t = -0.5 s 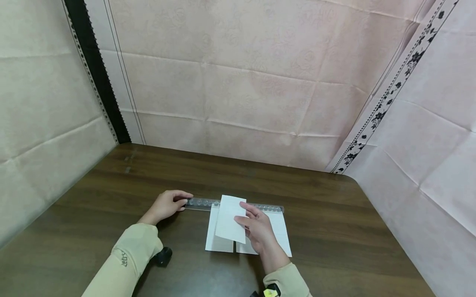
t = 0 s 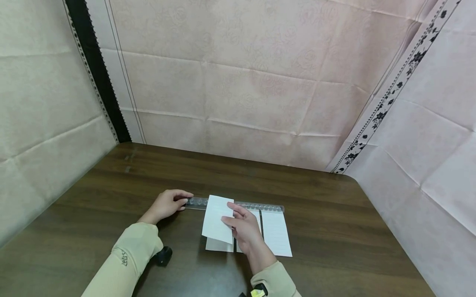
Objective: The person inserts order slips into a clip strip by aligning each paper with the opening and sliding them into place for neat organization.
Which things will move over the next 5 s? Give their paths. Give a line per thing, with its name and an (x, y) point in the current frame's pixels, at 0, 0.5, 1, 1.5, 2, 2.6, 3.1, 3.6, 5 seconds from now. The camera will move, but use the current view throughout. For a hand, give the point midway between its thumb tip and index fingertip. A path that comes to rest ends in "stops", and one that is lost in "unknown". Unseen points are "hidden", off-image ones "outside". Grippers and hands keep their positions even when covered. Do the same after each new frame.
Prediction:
white paper order slip: (219, 219) (211, 219) (202, 223) (197, 221) (195, 221) (195, 217) (195, 215) (195, 215) (193, 224)
right hand: (223, 210) (215, 213) (208, 217) (201, 219) (199, 219) (199, 217) (198, 216) (198, 215) (218, 212)

